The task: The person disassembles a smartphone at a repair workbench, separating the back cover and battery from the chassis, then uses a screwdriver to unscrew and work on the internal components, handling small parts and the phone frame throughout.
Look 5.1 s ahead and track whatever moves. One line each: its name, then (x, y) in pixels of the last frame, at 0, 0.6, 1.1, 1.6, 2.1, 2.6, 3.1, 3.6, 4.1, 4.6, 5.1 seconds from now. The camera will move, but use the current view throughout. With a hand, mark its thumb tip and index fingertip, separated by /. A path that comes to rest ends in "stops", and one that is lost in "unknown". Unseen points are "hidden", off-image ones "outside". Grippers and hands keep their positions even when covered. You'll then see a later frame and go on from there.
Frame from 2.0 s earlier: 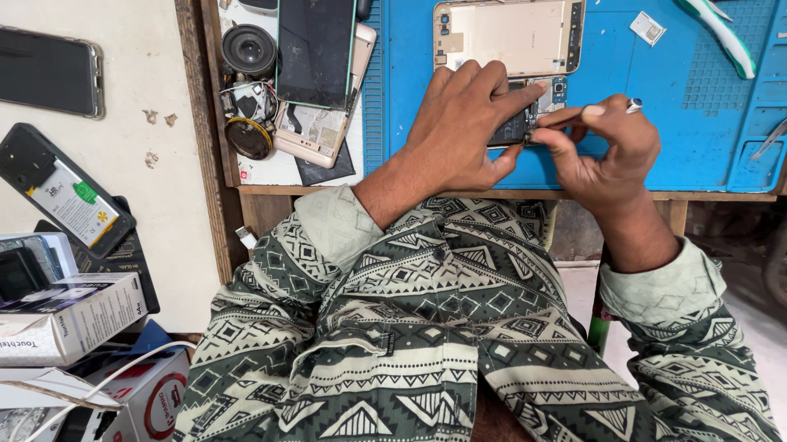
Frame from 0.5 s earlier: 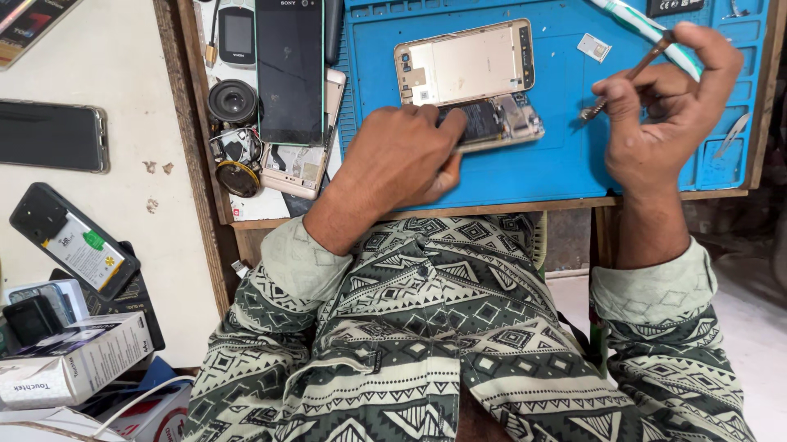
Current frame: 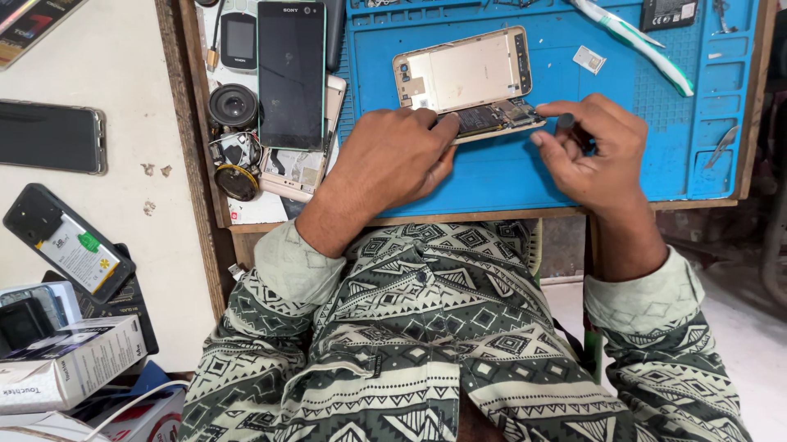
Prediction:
opened smartphone chassis with black battery: (473, 124) (478, 121) (478, 130) (488, 144) (492, 141) (491, 150) (493, 151) (494, 154) (489, 153) (490, 151) (475, 149)
copper precision screwdriver: (575, 133) (576, 124) (593, 131) (598, 110) (611, 125) (599, 128) (584, 133) (590, 132) (583, 128) (588, 126) (601, 109)
left hand: (451, 144)/(441, 131) (450, 145)/(443, 131) (444, 174)/(453, 123) (469, 193)/(470, 132) (513, 179)/(494, 85) (504, 164)/(499, 117) (508, 169)/(505, 131) (506, 164)/(502, 126) (496, 154)/(491, 116) (507, 168)/(498, 97) (503, 187)/(489, 101)
right hand: (542, 131)/(547, 110) (544, 118)/(549, 104) (547, 135)/(553, 99) (562, 117)/(557, 90) (556, 131)/(574, 99) (553, 136)/(561, 113) (542, 138)/(553, 131) (547, 136)/(554, 132) (590, 132)/(553, 127) (567, 141)/(555, 125) (602, 112)/(584, 105)

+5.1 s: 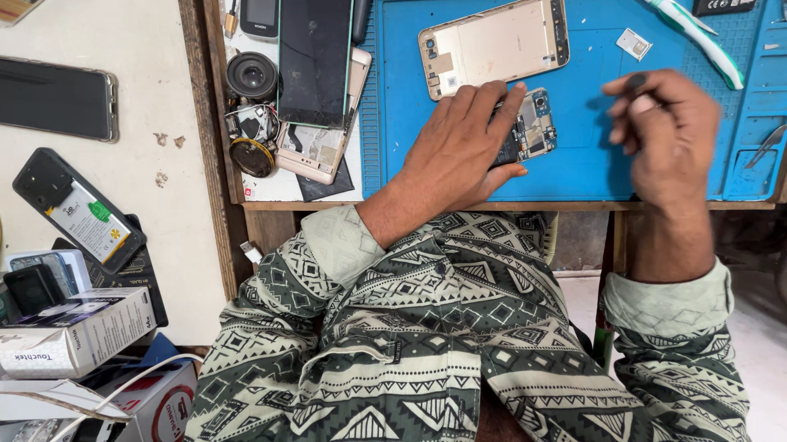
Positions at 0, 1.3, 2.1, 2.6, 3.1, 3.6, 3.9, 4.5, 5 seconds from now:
copper precision screwdriver: (631, 98) (600, 127) (596, 129) (668, 102) (641, 96) (652, 97) (648, 100) (638, 103) (634, 103)
left hand: (520, 175)/(513, 84) (520, 177)/(539, 115) (524, 173)/(541, 113) (522, 176)/(541, 114) (516, 176)/(525, 124) (522, 162)/(527, 119) (519, 157)/(519, 116) (514, 148)/(509, 119) (514, 155)/(511, 121)
right hand: (632, 102)/(613, 94) (587, 127)/(645, 110) (562, 136)/(613, 120) (631, 106)/(724, 88) (616, 106)/(689, 84) (627, 100)/(701, 85) (626, 103)/(698, 85) (619, 105)/(686, 82) (614, 108)/(679, 84)

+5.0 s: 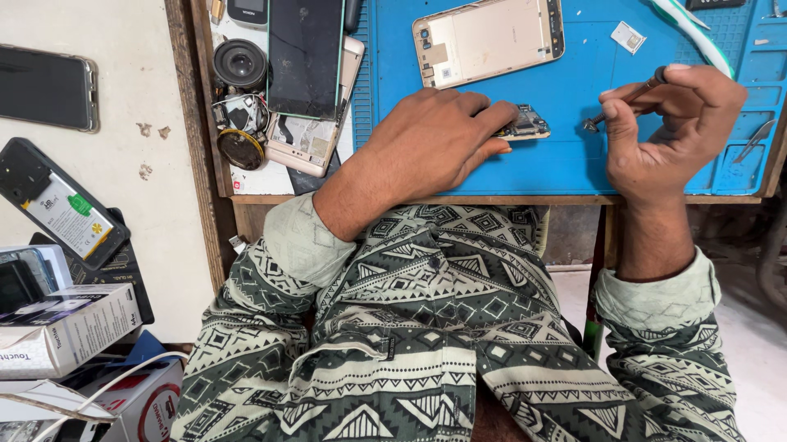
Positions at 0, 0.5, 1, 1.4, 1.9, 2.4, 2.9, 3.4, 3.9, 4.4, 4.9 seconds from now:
opened smartphone chassis with black battery: (484, 125) (479, 134) (484, 134) (489, 121) (475, 117) (470, 118) (476, 112) (478, 112) (476, 109) (476, 108) (483, 102)
copper precision screwdriver: (627, 98) (625, 97) (651, 84) (598, 87) (583, 84) stops
left hand: (508, 148)/(505, 114) (498, 172)/(507, 113) (491, 173)/(526, 75) (499, 164)/(512, 74) (492, 159)/(494, 73) (486, 156)/(483, 72) (491, 152)/(487, 65) (493, 153)/(491, 65) (492, 149)/(489, 61) (494, 149)/(491, 55) (500, 145)/(506, 43)
right hand: (608, 103)/(673, 79) (606, 101)/(667, 76) (643, 81)/(687, 41) (591, 91)/(617, 56) (571, 91)/(598, 57) (564, 93)/(590, 60) stops

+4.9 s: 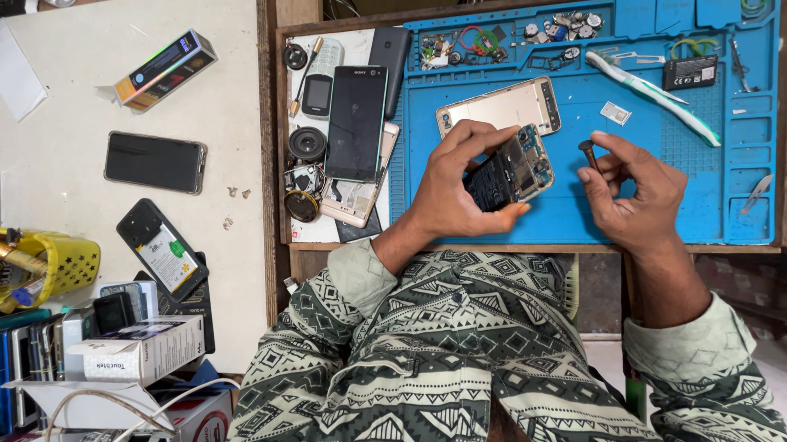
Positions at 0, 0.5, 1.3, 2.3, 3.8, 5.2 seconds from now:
opened smartphone chassis with black battery: (502, 176) (501, 181) (514, 201) (519, 207) (520, 187) (510, 188)
copper precision screwdriver: (593, 161) (598, 163) (615, 179) (622, 191) (632, 179) (640, 172)
left hand: (520, 210)/(517, 129) (520, 207)/(514, 144) (533, 221)/(525, 173) (540, 231)/(536, 188) (541, 218)/(533, 141) (536, 223)/(538, 146)
right hand: (580, 167)/(599, 137) (586, 169)/(607, 141) (567, 198)/(584, 175) (574, 210)/(590, 191) (577, 204)/(604, 178) (631, 172)/(682, 132)

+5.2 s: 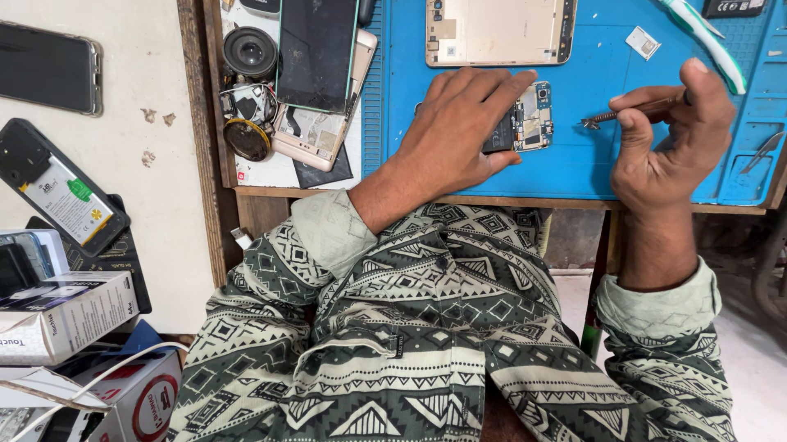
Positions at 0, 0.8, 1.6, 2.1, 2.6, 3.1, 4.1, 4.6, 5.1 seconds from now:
copper precision screwdriver: (635, 110) (620, 106) (608, 104) (611, 93) (621, 80) (604, 89) (609, 92) (633, 76) (698, 53)
left hand: (513, 163)/(529, 72) (515, 164)/(522, 101) (509, 166)/(518, 87) (513, 160)/(524, 83) (523, 156)/(532, 79) (475, 84)/outside (455, 81)/outside (434, 31)/outside (492, 173)/(510, 106)
right hand: (624, 111)/(692, 65) (601, 111)/(666, 94) (586, 118)/(648, 87) (583, 109)/(650, 73) (593, 97)/(659, 49) (589, 105)/(622, 65) (602, 110)/(622, 86) (624, 108)/(643, 69) (675, 101)/(719, 55)

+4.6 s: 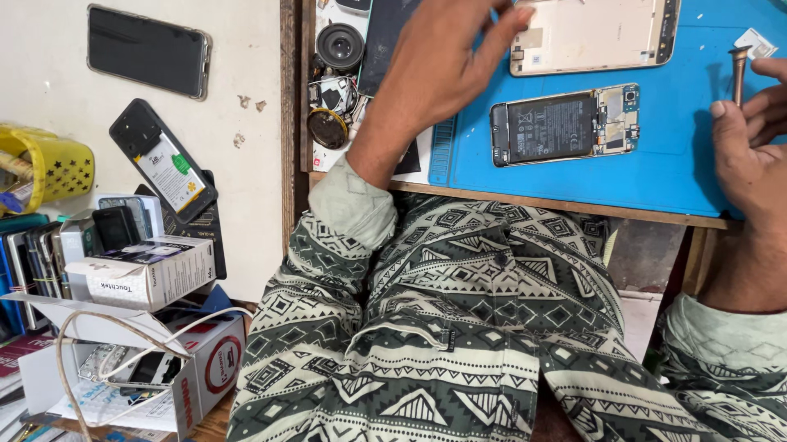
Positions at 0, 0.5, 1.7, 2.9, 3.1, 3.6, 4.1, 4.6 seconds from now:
opened smartphone chassis with black battery: (564, 125) (566, 127) (606, 133) stops
copper precision screwdriver: (738, 83) outside (786, 95) (709, 118) (710, 120) (706, 132) (704, 128) (694, 131)
left hand: (518, 29)/outside (561, 179)/(592, 110) (600, 182)/(618, 140) (628, 158)/(634, 121) (628, 157)/(634, 128) (620, 153)/(629, 134) (623, 170)/(629, 145) (617, 164)/(614, 144)
right hand: (722, 119)/(752, 76) outside (774, 101)/outside (686, 117)/(722, 110) (682, 118)/(720, 114) (672, 129)/(714, 126) (678, 123)/(706, 124) (669, 126)/(694, 127)

